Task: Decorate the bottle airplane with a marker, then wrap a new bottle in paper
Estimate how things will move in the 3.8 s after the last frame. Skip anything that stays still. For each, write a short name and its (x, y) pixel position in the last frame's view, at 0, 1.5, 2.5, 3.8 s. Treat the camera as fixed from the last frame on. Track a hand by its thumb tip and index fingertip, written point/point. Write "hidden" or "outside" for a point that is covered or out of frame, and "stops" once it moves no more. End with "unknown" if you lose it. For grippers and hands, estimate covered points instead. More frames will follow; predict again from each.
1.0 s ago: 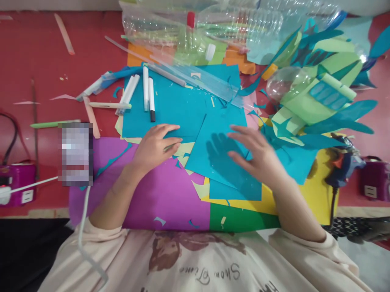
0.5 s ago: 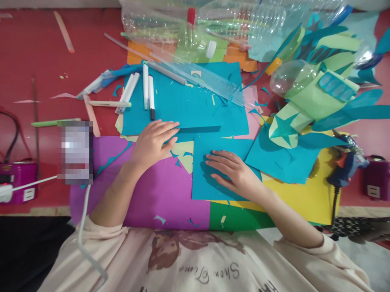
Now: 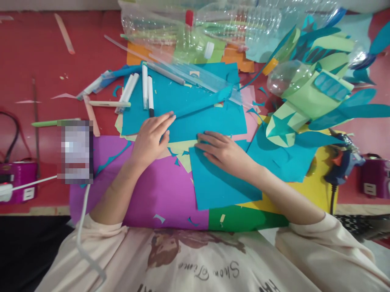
light green paper sheet: hidden (196, 145) (187, 135) (204, 160)
small teal paper sheet: (225, 174) (233, 200) stops
large teal paper sheet: (184, 99) (180, 96) (181, 91) (185, 101)
left hand: (168, 130)/(178, 116) (173, 140)/(178, 138) (165, 128)/(174, 125) (168, 145)/(181, 144)
right hand: (206, 149)/(195, 142) (215, 115)/(210, 115) (195, 142)/(193, 136) (237, 189)/(228, 189)

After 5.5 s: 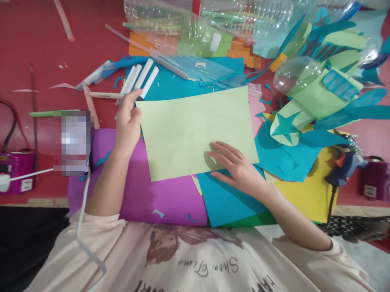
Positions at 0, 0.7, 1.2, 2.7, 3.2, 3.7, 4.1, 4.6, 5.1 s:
light green paper sheet: (198, 134) (200, 138) (202, 138) (200, 144) (201, 140) stops
left hand: (140, 109)/(139, 90) (163, 153)/(168, 138) (184, 176)/(186, 163) (191, 167)/(195, 152) (191, 163)/(195, 146) (191, 157)/(195, 142) stops
right hand: (211, 172)/(207, 154) (209, 178)/(205, 162) (212, 175)/(211, 164) (211, 170)/(206, 155) (213, 163)/(210, 147) (213, 159)/(210, 143) stops

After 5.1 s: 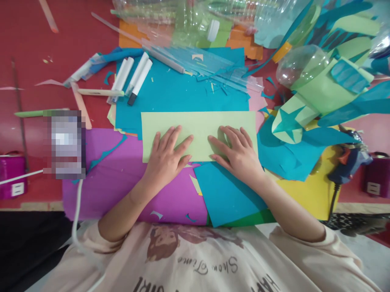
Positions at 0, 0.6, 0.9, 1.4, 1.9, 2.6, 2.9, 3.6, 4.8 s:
small teal paper sheet: (232, 192) (232, 192) (232, 192) (232, 192) (232, 193) (245, 197) (245, 197) (232, 188) (234, 188)
left hand: (190, 154)/(192, 137) (190, 155)/(192, 136) (188, 154)/(191, 137) (191, 156)/(191, 137) (190, 155)/(191, 137) (192, 157)/(192, 137) (192, 157)/(191, 137) (191, 156)/(191, 137) (208, 183)/(207, 166)
right hand: (210, 156)/(209, 138) (210, 156)/(208, 138) (210, 156)/(208, 138) (212, 154)/(208, 138) (203, 168)/(193, 162) (246, 172)/(239, 163) (250, 176)/(247, 165) (225, 178)/(218, 168) (210, 178)/(204, 167)

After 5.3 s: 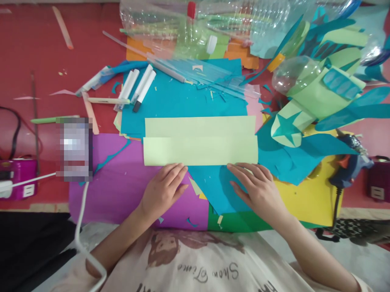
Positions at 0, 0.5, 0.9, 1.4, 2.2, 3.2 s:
light green paper sheet: (200, 141) (201, 141) (201, 141) (201, 141) hidden (208, 107)
left hand: (187, 183)/(188, 169) (163, 180)/(169, 168) (157, 179)/(163, 168) (155, 180)/(162, 171) (166, 178)/(174, 174) (184, 131)/(179, 115)
right hand: (231, 180)/(227, 168) (248, 178)/(245, 165) (252, 178)/(251, 166) (258, 173)/(255, 163) unknown

